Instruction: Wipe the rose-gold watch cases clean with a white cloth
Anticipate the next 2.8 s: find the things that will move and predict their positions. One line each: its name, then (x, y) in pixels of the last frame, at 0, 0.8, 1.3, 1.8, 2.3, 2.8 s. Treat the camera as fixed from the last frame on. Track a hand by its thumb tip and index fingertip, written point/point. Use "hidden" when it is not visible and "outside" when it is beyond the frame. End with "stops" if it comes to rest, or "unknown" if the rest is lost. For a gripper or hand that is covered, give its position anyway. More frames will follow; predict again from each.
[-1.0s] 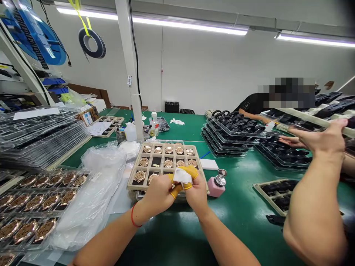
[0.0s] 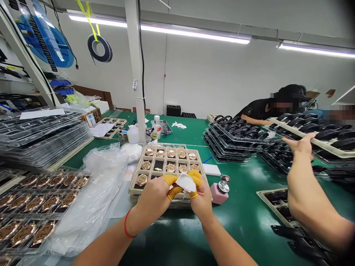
white cloth: (186, 183) (189, 191) (194, 191) (186, 201) (196, 199) (186, 179)
left hand: (175, 183)/(175, 185) (181, 187)/(182, 183) (173, 181)/(183, 179) (173, 188)/(182, 189) (179, 185)/(183, 184) (179, 188)/(182, 194)
right hand: (181, 181)/(179, 182) (182, 188)/(181, 181) (188, 185)/(182, 180) (177, 201)/(177, 190) (185, 195)/(183, 188) (182, 178)/(180, 173)

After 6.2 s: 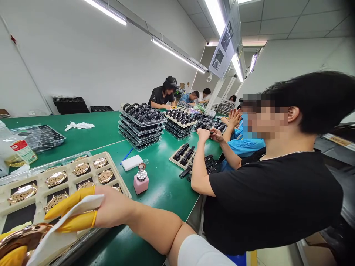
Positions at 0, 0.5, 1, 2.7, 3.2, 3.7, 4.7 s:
white cloth: hidden hidden (116, 168) (81, 204) (98, 197) (65, 238) (63, 234)
rose-gold watch case: (57, 202) (57, 202) (57, 202) (81, 213) (83, 210) (85, 207) (79, 203)

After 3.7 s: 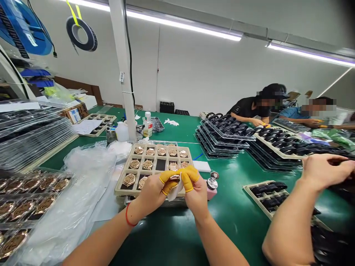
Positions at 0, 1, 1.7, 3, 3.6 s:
white cloth: (176, 189) (175, 186) (172, 191) (186, 179) (177, 183)
rose-gold watch case: (174, 177) (173, 173) (170, 181) (172, 181) (167, 174)
left hand: (171, 182)/(177, 178) (170, 178)/(174, 173) (165, 179)/(174, 176) (174, 182)/(179, 181) (170, 177)/(172, 170)
right hand: (181, 173)/(174, 172) (176, 175)/(173, 171) (166, 187)/(169, 184) (189, 165)/(185, 169) (178, 172)/(174, 174)

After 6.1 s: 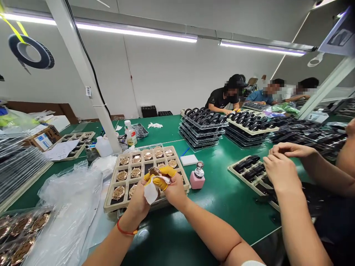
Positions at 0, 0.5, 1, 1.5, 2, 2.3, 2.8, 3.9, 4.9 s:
white cloth: (151, 191) (154, 196) (180, 164) (180, 162) (171, 164) (161, 173) (165, 174) (167, 179) (161, 177)
rose-gold watch case: (155, 172) (155, 179) (140, 167) (150, 170) stops
rose-gold watch case: (161, 168) (161, 168) (161, 168) (161, 168) (158, 159) (153, 175) (160, 173) (157, 177) (153, 172)
left hand: (160, 179)/(162, 181) (151, 180)/(154, 186) (140, 166)/(138, 161) (152, 165)/(151, 165) (162, 166)/(160, 167) (156, 179)/(159, 174) (156, 179)/(160, 174) (155, 178)/(159, 175) (154, 173)/(155, 170)
right hand: (154, 179)/(152, 174) (162, 180)/(157, 183) (176, 155)/(176, 158) (176, 159)/(175, 156) (167, 164)/(166, 160) (159, 175)/(156, 167) (156, 173)/(155, 173) (159, 178)/(156, 175) (155, 175)/(153, 168)

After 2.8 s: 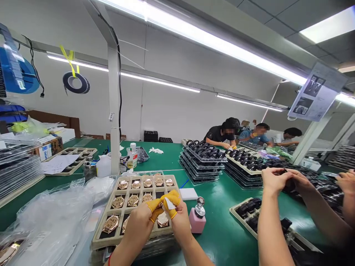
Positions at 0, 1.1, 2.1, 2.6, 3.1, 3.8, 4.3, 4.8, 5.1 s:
white cloth: (169, 204) (172, 210) (165, 207) (168, 206) (164, 220) (174, 206) (166, 208) (171, 205) (173, 212)
rose-gold watch case: (163, 202) (161, 206) (156, 200) (158, 204) (158, 211) (162, 208) (160, 204) (163, 204) (160, 207)
left hand: (159, 208)/(162, 204) (158, 208)/(162, 204) (158, 202)/(158, 198) (150, 203)/(156, 198) (150, 210)/(160, 212) (156, 212)/(162, 208) (155, 213)/(158, 204) (159, 209)/(164, 202) (161, 208)/(164, 207)
right hand: (160, 202)/(158, 201) (164, 207)/(160, 204) (159, 204)/(157, 196) (162, 203)/(158, 203) (157, 222)/(156, 218) (166, 205)/(162, 209) (162, 203)/(157, 200) (166, 202)/(162, 200) (169, 204)/(162, 204)

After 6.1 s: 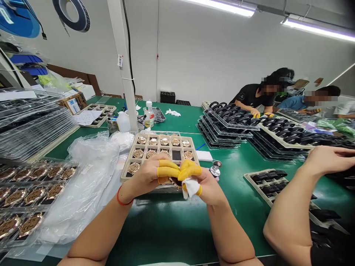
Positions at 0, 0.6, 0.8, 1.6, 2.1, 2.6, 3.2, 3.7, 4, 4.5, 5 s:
white cloth: (191, 187) (190, 169) (180, 169) (186, 166) (194, 162) (188, 163) (179, 167) (220, 151) (232, 149) (232, 152) (200, 162)
rose-gold watch case: (176, 180) (180, 167) (176, 163) (176, 165) (180, 160) (178, 161) (175, 156) (178, 152) (177, 152) hidden hidden
rose-gold watch case: (189, 155) (189, 155) (189, 155) (189, 155) (189, 155) (189, 155) (189, 155) (189, 155) (189, 155) (190, 155) (188, 163)
left hand: (173, 177)/(182, 177) (177, 171)/(176, 170) (174, 165)/(179, 164) (169, 162)/(176, 162) (180, 161)/(181, 167) (181, 164)/(176, 157) (176, 154)/(177, 162) (181, 153)/(178, 152) (180, 151)/(177, 149) (195, 155)/(191, 152) (195, 169)/(195, 164)
right hand: (179, 187)/(176, 179) (183, 168)/(177, 168) (183, 165)/(175, 158) (178, 163)/(176, 158) (195, 157)/(187, 153) (179, 161)/(176, 156) (174, 162)/(171, 155) (215, 147)/(211, 143) (233, 144)/(225, 141) (229, 148)/(227, 140) (195, 162)/(192, 154)

